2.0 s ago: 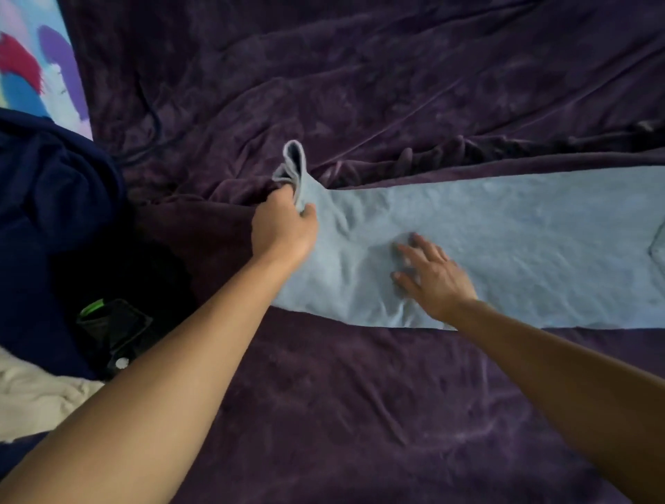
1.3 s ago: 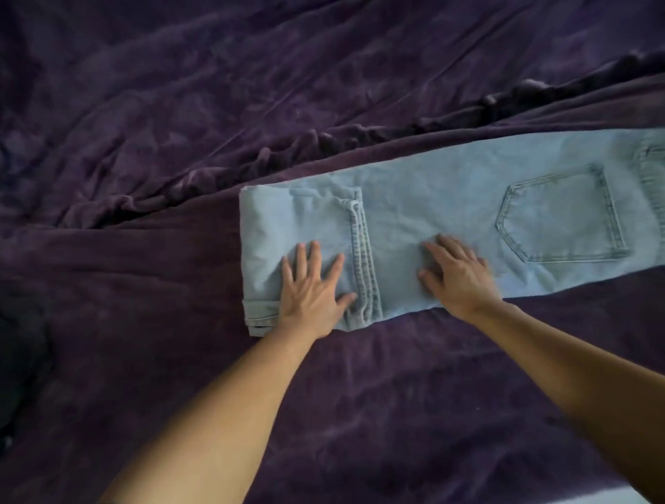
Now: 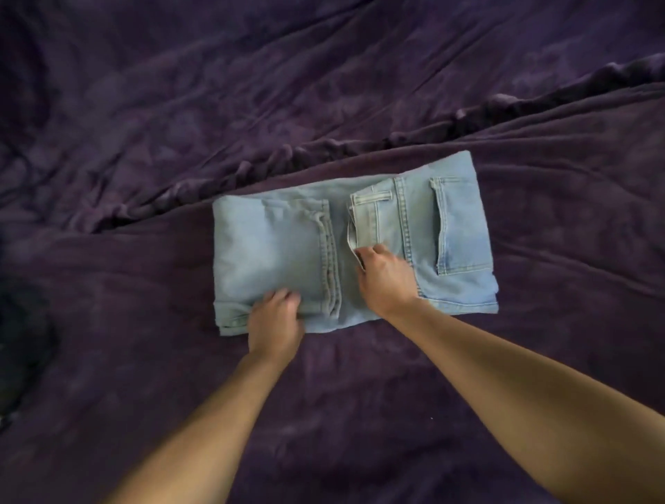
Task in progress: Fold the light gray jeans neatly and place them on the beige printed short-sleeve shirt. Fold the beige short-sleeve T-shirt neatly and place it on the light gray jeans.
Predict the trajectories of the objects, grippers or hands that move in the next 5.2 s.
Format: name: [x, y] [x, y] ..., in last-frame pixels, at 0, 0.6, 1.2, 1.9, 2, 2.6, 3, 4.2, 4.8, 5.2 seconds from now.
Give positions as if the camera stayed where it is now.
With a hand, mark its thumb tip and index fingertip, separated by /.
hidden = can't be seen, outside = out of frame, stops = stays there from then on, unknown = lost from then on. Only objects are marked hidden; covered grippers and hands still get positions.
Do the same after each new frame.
light gray-blue jeans: [353, 249] [350, 251] [223, 253] [246, 256] [252, 259] [322, 337] outside outside outside outside
left hand: [290, 327]/[297, 312] [369, 286]/[363, 251] [183, 290]/[190, 283] [217, 242]/[206, 244] [224, 246]/[212, 248] [284, 303]/[257, 256] outside/[606, 350] outside outside outside
right hand: [360, 263]/[359, 253] [451, 235]/[468, 239] [247, 230]/[287, 180] [292, 261]/[313, 224] [293, 270]/[314, 234] [375, 336]/[396, 303] outside outside outside outside

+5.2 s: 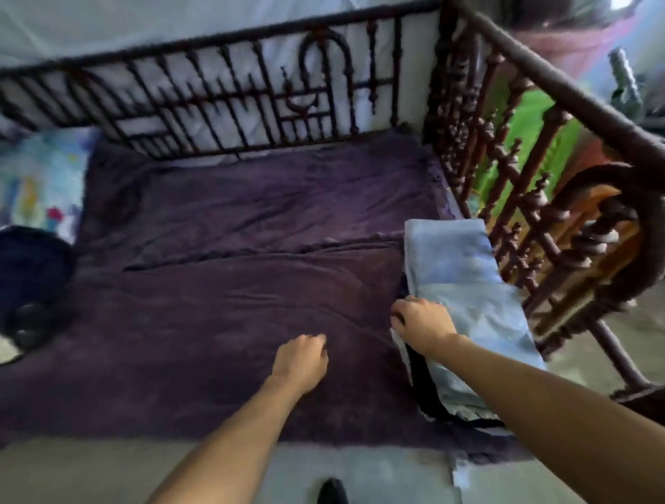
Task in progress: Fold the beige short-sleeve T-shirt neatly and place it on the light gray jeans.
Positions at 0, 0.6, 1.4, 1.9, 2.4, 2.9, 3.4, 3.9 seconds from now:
beige T-shirt with dark trim: [7, 349] [7, 349] [7, 349] [7, 349] outside outside outside outside
left hand: [325, 345]/[323, 345] outside outside outside outside outside outside outside
right hand: [392, 314]/[393, 309] [68, 349]/[76, 335] outside outside outside outside outside outside

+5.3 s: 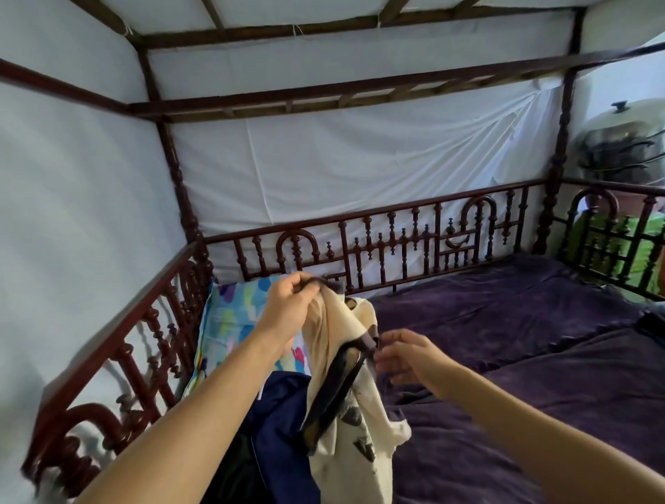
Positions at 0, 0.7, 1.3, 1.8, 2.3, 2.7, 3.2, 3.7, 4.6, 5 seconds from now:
beige T-shirt with dark trim: [351, 400] [377, 400] [396, 410] [400, 389] [353, 415] [321, 432] [365, 404] [336, 400] [385, 383] [483, 398]
left hand: [317, 284]/[328, 285] [337, 341]/[323, 322] [339, 327]/[335, 344] [344, 287]/[338, 311] [308, 372]/[306, 368] [340, 320]/[347, 322] [322, 326]/[317, 327] [308, 305]/[320, 298] [342, 256]/[344, 257] [467, 279]/[470, 281]
right hand: [384, 351]/[379, 343] [404, 294]/[399, 303] [487, 325]/[476, 330] [439, 317]/[448, 304] [411, 321]/[398, 331] [350, 393]/[360, 390] [395, 340]/[405, 313] [407, 355]/[405, 356] [485, 373]/[498, 384] [601, 388]/[597, 396]

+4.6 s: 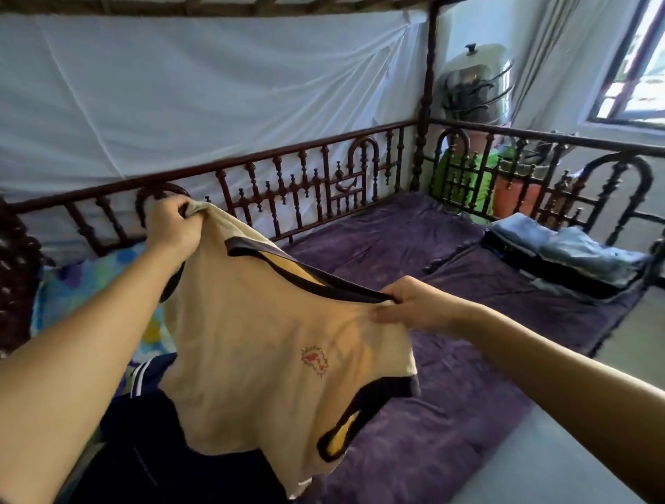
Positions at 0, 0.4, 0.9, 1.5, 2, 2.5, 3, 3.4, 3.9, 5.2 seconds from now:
beige T-shirt with dark trim: [275, 348] [385, 323] [465, 296] [450, 323] [435, 341] [424, 334] [428, 332] [435, 330] [456, 345] [424, 316]
left hand: [200, 209]/[204, 211] [354, 221]/[357, 222] [439, 234]/[442, 236] [407, 304]/[401, 304] [359, 332]/[357, 334] [340, 310]/[332, 308] [455, 396]/[443, 397] [432, 423]/[433, 409] [449, 433]/[450, 427] [435, 298]/[432, 293]
right hand: [371, 317]/[383, 325] [463, 302]/[460, 308] [524, 279]/[519, 281] [490, 308]/[489, 310] [418, 298]/[418, 296] [412, 282]/[410, 279] [495, 370]/[487, 360] [514, 354]/[498, 349] [542, 369]/[527, 365] [483, 293]/[486, 297]

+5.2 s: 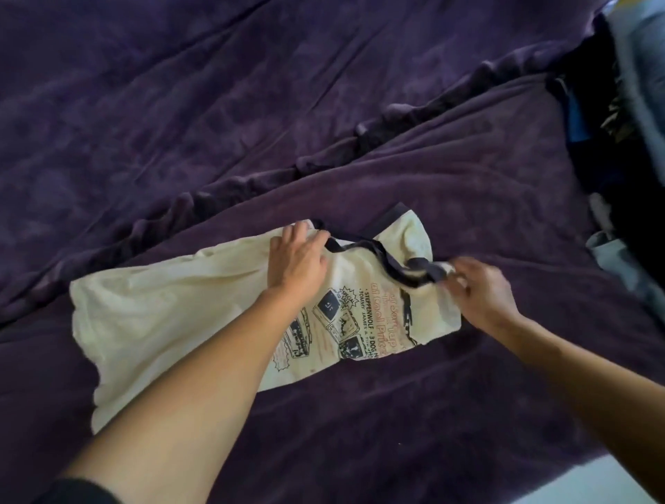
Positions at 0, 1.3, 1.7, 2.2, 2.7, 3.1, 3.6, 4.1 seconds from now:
beige T-shirt with dark trim: [265, 307] [221, 310] [229, 313] [222, 321] [137, 345] [154, 339] [174, 332] [249, 418]
left hand: [322, 251]/[325, 230] [186, 393]/[176, 369] [132, 408]/[129, 416] [148, 390]/[153, 358] [22, 441]/[18, 418] [121, 329]/[118, 295] [135, 286]/[115, 256] [191, 377]/[189, 350]
right hand: [446, 271]/[449, 278] [268, 312]/[289, 270] [335, 285]/[352, 291] [317, 277]/[332, 267] [62, 387]/[76, 352] [176, 345]/[187, 301] [194, 318]/[219, 280] [276, 405]/[282, 361]

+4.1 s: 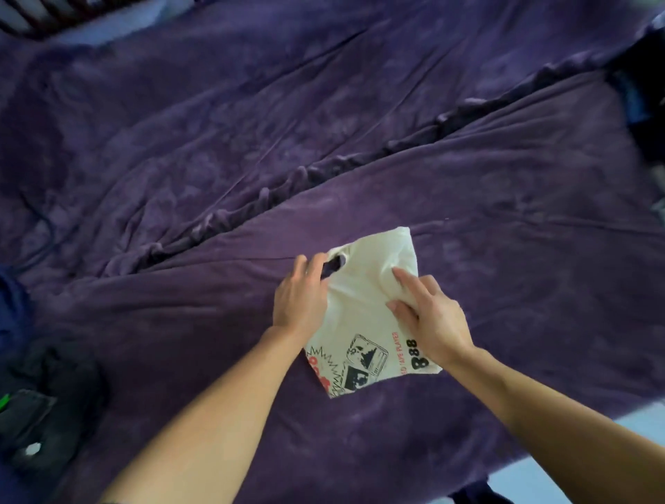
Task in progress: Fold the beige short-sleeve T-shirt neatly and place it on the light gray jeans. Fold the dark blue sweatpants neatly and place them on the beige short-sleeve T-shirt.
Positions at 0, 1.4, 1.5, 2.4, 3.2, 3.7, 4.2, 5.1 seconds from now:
beige T-shirt with dark trim: [369, 312] outside outside outside outside hidden hidden hidden
dark blue sweatpants with white stripes: [12, 312] [12, 312] [12, 312] [12, 312] [12, 312] [12, 312] [12, 312] [74, 341]
left hand: [325, 280]/[323, 260] outside outside outside outside outside outside outside
right hand: [393, 300]/[396, 268] outside outside outside outside outside outside outside

